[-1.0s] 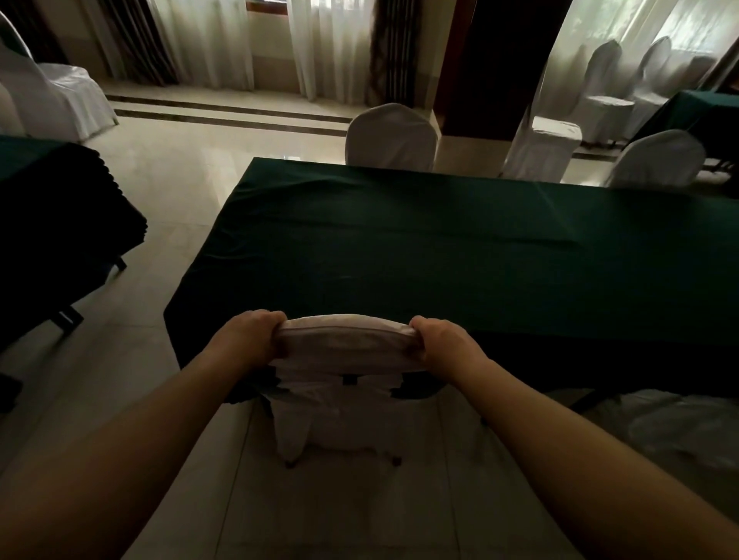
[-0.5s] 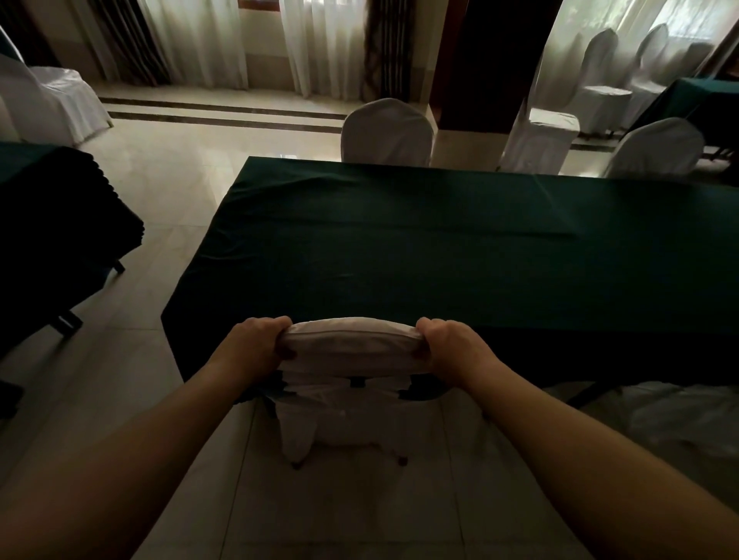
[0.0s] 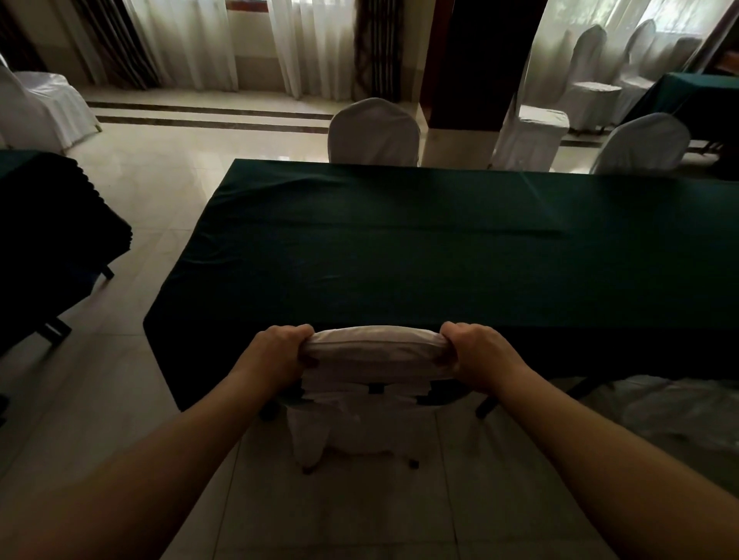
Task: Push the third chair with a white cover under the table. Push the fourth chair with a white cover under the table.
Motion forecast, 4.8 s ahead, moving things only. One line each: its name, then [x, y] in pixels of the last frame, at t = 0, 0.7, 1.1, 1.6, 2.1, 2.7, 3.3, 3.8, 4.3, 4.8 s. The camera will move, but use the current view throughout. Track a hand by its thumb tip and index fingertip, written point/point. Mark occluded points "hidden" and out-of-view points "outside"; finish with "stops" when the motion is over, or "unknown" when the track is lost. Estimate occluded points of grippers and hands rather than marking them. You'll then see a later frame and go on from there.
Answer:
white-covered chair with green sash: [367, 390] [386, 389] [391, 389] outside stops
white-covered chair with green sash: [679, 409] [679, 409] [679, 409] [679, 409] [679, 409] [679, 409] [679, 409] [679, 409] outside outside
left hand: [314, 358]/[312, 345] [333, 353]/[332, 340] [334, 355]/[333, 345] [355, 359]/[337, 292] [564, 378]/[546, 301] outside outside outside outside outside
right hand: [438, 357]/[444, 344] [457, 354]/[462, 342] [460, 355]/[462, 342] [420, 352]/[440, 292] [621, 398]/[651, 334] outside outside outside outside outside

